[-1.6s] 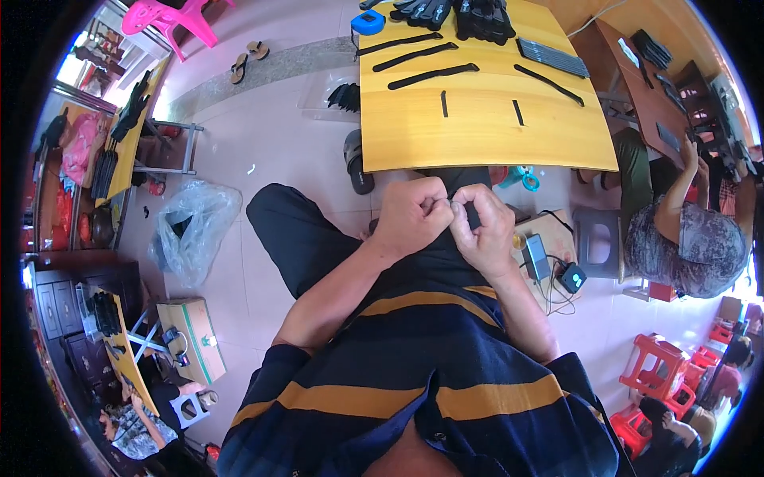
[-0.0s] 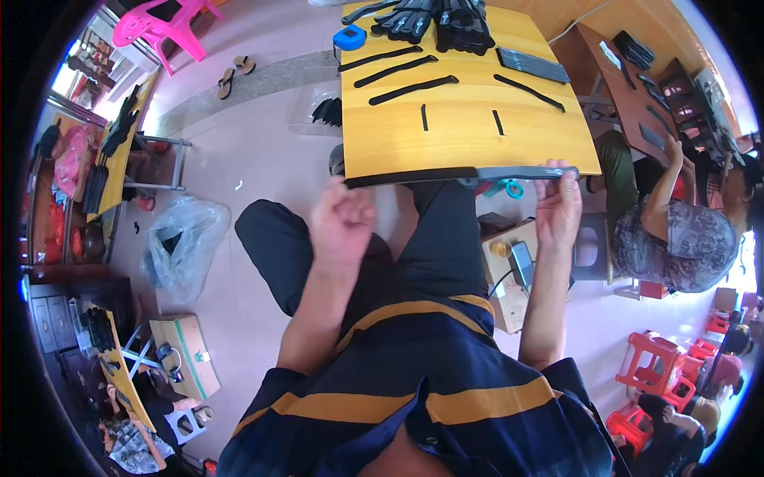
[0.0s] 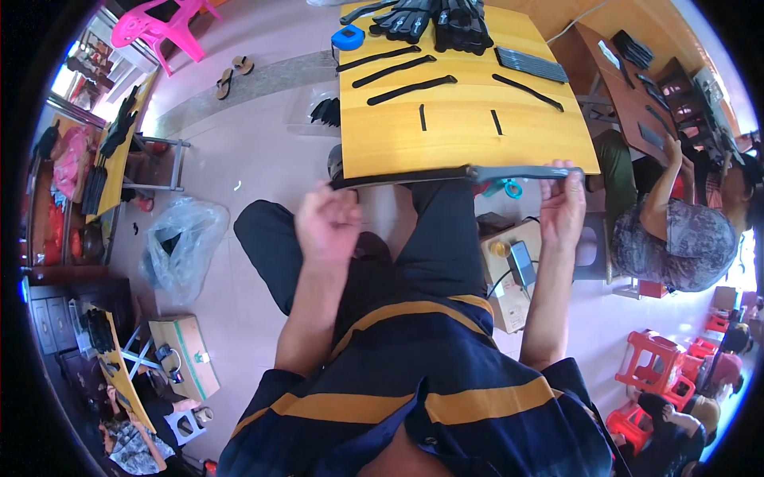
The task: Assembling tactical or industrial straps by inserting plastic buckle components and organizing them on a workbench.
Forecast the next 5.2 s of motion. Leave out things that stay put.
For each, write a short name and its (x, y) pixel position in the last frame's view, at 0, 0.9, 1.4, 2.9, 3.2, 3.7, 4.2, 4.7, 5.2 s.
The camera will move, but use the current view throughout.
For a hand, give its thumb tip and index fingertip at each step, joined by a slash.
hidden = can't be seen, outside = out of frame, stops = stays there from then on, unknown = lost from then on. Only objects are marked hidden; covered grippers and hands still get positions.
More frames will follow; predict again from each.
black and gray logo strap: (400, 178) (286, 198) (398, 224) (514, 185) (521, 183) (507, 173) (474, 113) (455, 110) (454, 112)
wavy black and gray strap: (521, 173) (573, 141) stops
left hand: (329, 187)/(325, 200) (245, 208)/(245, 216) (402, 192)/(403, 210) (421, 141)/(423, 116) (421, 124)/(416, 95) (456, 192)/(455, 195) (417, 113)/(417, 116) (410, 106)/(407, 104) (411, 106)/(409, 105)
right hand: (575, 176)/(567, 165) (595, 152)/(619, 156) (417, 216)/(414, 173) (530, 169)/(511, 162) (542, 167)/(521, 157) (541, 160)/(520, 146) (517, 110)/(517, 108) (499, 110)/(498, 114) (498, 111)/(498, 111)

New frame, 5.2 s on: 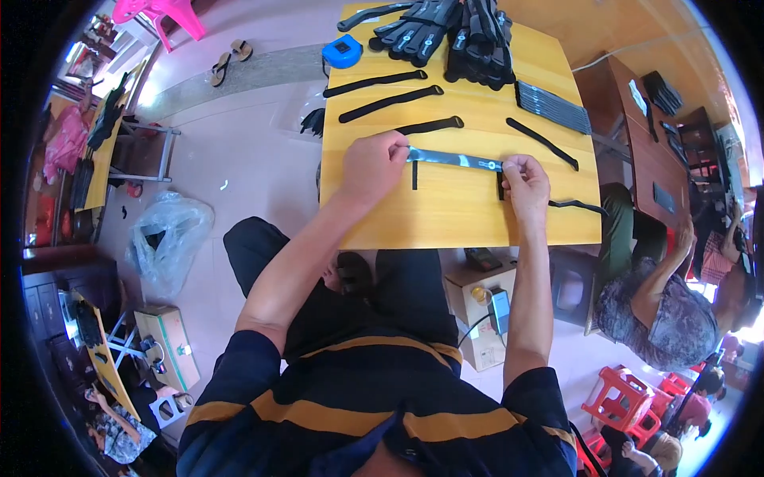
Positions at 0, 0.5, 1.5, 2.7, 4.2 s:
left hand: (406, 150)/(405, 147) (407, 151)/(407, 147) (407, 150)/(406, 148) (405, 153)/(405, 151) (421, 210)/(410, 150)
right hand: (506, 162)/(506, 162) (513, 158)/(511, 159) (509, 159)/(508, 160) (507, 161)/(507, 162) (464, 203)/(492, 163)

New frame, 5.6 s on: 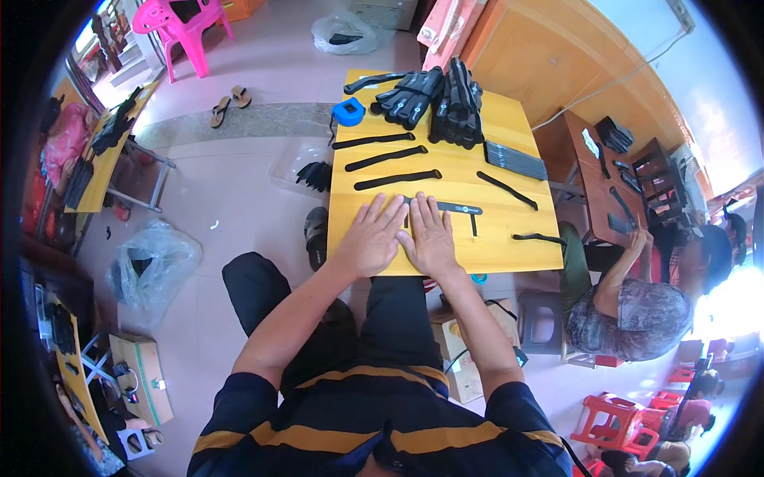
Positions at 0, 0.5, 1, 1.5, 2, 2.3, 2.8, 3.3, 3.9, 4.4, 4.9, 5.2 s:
black and gray logo strap: (398, 178) (398, 178) (398, 178) (393, 173) (395, 188) (390, 184) (369, 187) (343, 225) (310, 288) (379, 244) (424, 249) (443, 231)
left hand: (393, 241)/(404, 206) (404, 238)/(405, 205) (407, 239)/(404, 204) (403, 232)/(397, 203) (404, 231)/(399, 207) (403, 232)/(401, 212) (401, 231)/(401, 222) (319, 280)/(322, 273) (277, 308)/(280, 299) (352, 289)/(355, 285) (365, 251)/(371, 244) (389, 227)/(390, 226)
right hand: (397, 232)/(419, 199) (429, 232)/(449, 202) (460, 224)/(486, 204) (432, 175)/(428, 171) (416, 183)/(415, 171) (405, 184)/(406, 177) (388, 186)/(384, 180) (337, 247)/(346, 218) (326, 278)/(322, 272) (392, 234)/(389, 231) (437, 247)/(436, 241) (476, 230)/(479, 228)

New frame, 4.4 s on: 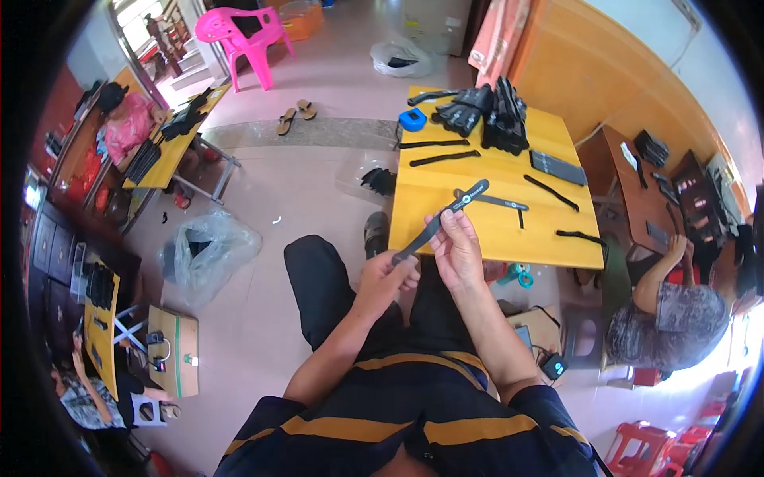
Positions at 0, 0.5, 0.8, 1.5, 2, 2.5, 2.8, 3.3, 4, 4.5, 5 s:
black and gray logo strap: (439, 221) (477, 234) (494, 220) (494, 206) (493, 204) (493, 204) (494, 204) (494, 205) stops
left hand: (411, 263)/(413, 262) (425, 233)/(430, 229) (447, 216)/(447, 216) (453, 206)/(451, 201) (454, 208)/(452, 204) (452, 206)/(451, 204) (453, 209)/(451, 205) (454, 209)/(451, 206) (463, 208)/(449, 205) stops
right hand: (451, 213)/(448, 211) (488, 234)/(488, 231) (522, 225)/(525, 223) (523, 218)/(526, 215) (523, 219)/(526, 216) (521, 219)/(524, 218) (521, 219)/(525, 217) (520, 219)/(524, 217) (522, 219)/(526, 216) (524, 219)/(530, 213) (447, 238)/(469, 203)

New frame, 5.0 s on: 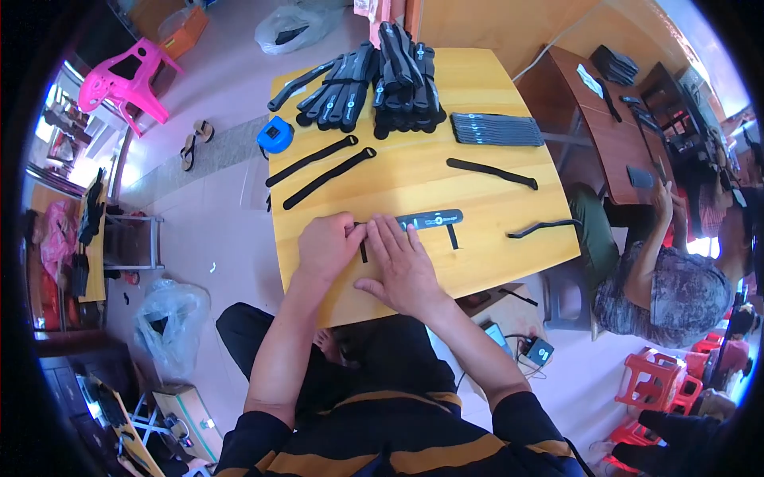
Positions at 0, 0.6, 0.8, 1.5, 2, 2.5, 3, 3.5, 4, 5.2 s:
black and gray logo strap: (494, 172) (494, 172) (494, 172) (494, 172) (487, 168) (477, 163) (454, 172) (436, 170) (404, 178) (400, 277)
left hand: (367, 227)/(346, 235) (366, 229)/(342, 237) (356, 233)/(338, 238) (334, 236)/(331, 240) (335, 236)/(332, 241) (337, 237)/(334, 241) (341, 235)/(336, 239) (343, 234)/(338, 238) (335, 238)/(334, 238) (339, 281)/(346, 284)
right hand: (357, 283)/(372, 226) (415, 259)/(445, 207) (419, 247)/(456, 201) (415, 262)/(438, 212) (484, 174)/(490, 159) (485, 166)/(484, 161) (456, 164)/(457, 164) (440, 175)/(446, 168) (418, 165)/(404, 163) (443, 286)/(434, 264)

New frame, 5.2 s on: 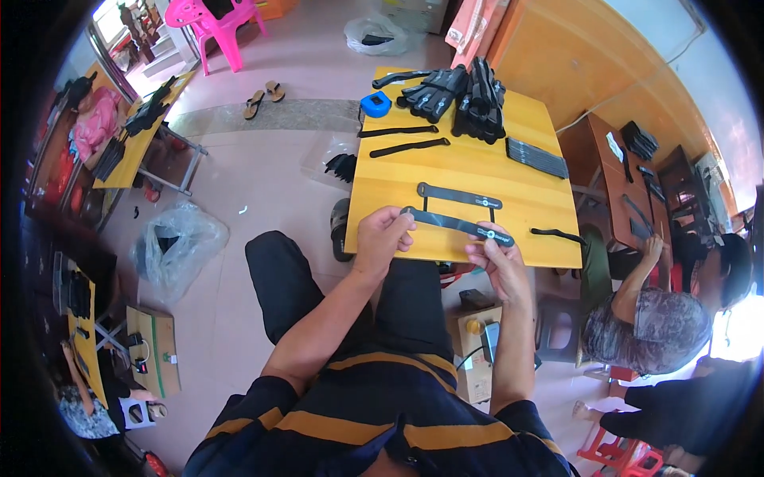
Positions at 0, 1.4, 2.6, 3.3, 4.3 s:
black and gray logo strap: (457, 224) (461, 198) stops
left hand: (408, 215)/(411, 221) (414, 204)/(410, 206) stops
right hand: (485, 242)/(481, 227) (499, 212)/(498, 217) (496, 212)/(497, 218) (495, 212)/(498, 218) (497, 213)/(506, 212)

